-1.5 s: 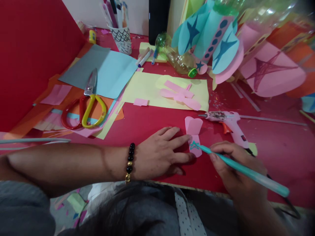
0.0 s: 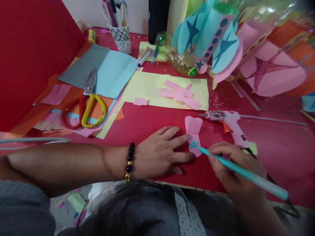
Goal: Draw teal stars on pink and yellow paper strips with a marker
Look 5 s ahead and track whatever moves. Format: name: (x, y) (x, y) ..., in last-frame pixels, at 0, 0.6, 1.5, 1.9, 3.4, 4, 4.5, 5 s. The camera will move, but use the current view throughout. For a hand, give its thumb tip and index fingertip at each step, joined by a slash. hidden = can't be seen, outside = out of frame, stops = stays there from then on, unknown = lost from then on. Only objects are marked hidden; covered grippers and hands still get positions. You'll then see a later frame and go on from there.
teal marker: (240, 170) (240, 170) (243, 169) (243, 169) (236, 171) (247, 172) stops

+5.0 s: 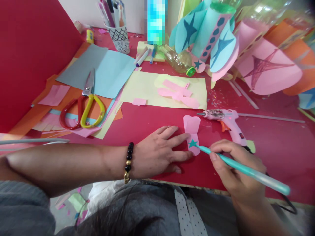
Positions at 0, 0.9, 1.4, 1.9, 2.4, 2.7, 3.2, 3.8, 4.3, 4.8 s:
teal marker: (242, 168) (242, 168) (243, 169) (261, 167) (247, 160) (236, 164) (234, 160) (235, 155) (244, 159) (257, 173)
folded pink paper strip with teal stars: (192, 134) (192, 134) (192, 134) (193, 135) (196, 140) (198, 147) (205, 154) (202, 150) (195, 143) (192, 136)
left hand: (183, 170)/(193, 155) (183, 170)/(193, 155) (183, 170)/(194, 155) (184, 151)/(187, 140) (183, 154)/(195, 141) (184, 163)/(198, 154) (188, 171)/(194, 164) (187, 177)/(193, 170) (185, 176)/(196, 160) (184, 174)/(194, 152)
right hand: (213, 154)/(213, 154) (214, 154)/(214, 154) (214, 155)/(215, 155) (239, 149)/(238, 137) (223, 149)/(227, 135) (214, 153)/(214, 144) (211, 155)/(214, 145) (211, 151)/(218, 139) (220, 151)/(225, 138) (222, 153)/(216, 148)

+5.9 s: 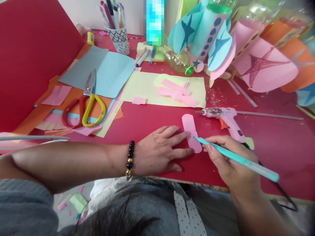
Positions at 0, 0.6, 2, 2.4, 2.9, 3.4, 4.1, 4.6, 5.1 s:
teal marker: (235, 157) (237, 162) (240, 163) (237, 164) (231, 163) (240, 158) (240, 161) (237, 166) (238, 164)
right hand: (209, 146)/(207, 142) (208, 150)/(207, 151) (211, 149)/(211, 151) (209, 150)/(207, 150) (205, 149)/(203, 149) (212, 144)/(212, 146) (211, 147)/(212, 148) (208, 152)/(207, 154) (209, 149)/(207, 151)

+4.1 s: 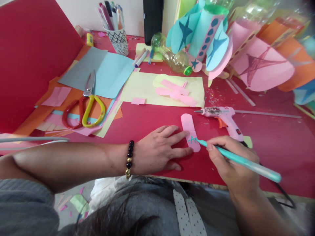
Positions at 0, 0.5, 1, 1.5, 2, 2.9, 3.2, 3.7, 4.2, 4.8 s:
teal marker: (237, 159) (234, 164) (236, 162) (234, 164) (237, 163) (237, 163) (241, 163) (237, 160) (242, 164) (238, 163)
right hand: (210, 146)/(210, 147) (206, 150)/(205, 152) (208, 148)/(206, 149) (206, 151)/(205, 153) (208, 148)/(206, 149) (209, 149)/(209, 151) (212, 147)/(212, 151) (208, 147)/(208, 147) (211, 149)/(212, 153) (209, 149)/(209, 151)

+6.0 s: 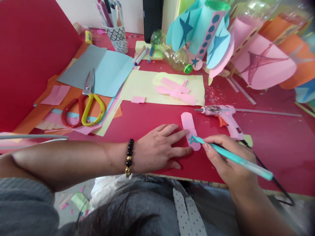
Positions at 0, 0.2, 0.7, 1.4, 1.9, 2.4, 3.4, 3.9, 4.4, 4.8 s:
teal marker: (232, 157) (233, 157) (237, 159) (236, 159) (237, 159) (236, 159) (236, 161) (241, 161) stops
right hand: (206, 145)/(206, 143) (207, 145)/(207, 144) (209, 145)/(208, 145) (209, 145)/(208, 146) (209, 145)/(209, 145) (209, 146)/(209, 147) (207, 147)/(207, 148) (211, 145)/(211, 147) stops

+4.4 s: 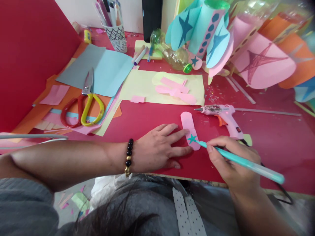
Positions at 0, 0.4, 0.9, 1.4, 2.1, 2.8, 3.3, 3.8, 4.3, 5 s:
teal marker: (239, 161) (239, 160) (252, 153) (249, 152) (241, 151) (255, 161) (253, 166) (244, 171) (239, 171) (258, 170)
folded pink paper strip with teal stars: (190, 131) (190, 131) (191, 131) (196, 136) (201, 146) (196, 152) (198, 155) (203, 161) (199, 151) (196, 150)
left hand: (182, 167)/(193, 149) (182, 167)/(193, 149) (183, 160)/(196, 144) (181, 154)/(193, 137) (183, 161)/(194, 150) (182, 159)/(189, 151) (179, 158)/(197, 155) (183, 167)/(199, 164) (184, 160)/(198, 155) (181, 160)/(190, 156)
right hand: (210, 146)/(210, 148) (211, 146)/(211, 148) (228, 139)/(227, 127) (227, 139)/(228, 125) (219, 141)/(220, 127) (225, 147)/(220, 139) (222, 151)/(220, 145) (215, 156)/(211, 149) (209, 160)/(213, 147) (224, 154)/(220, 142)

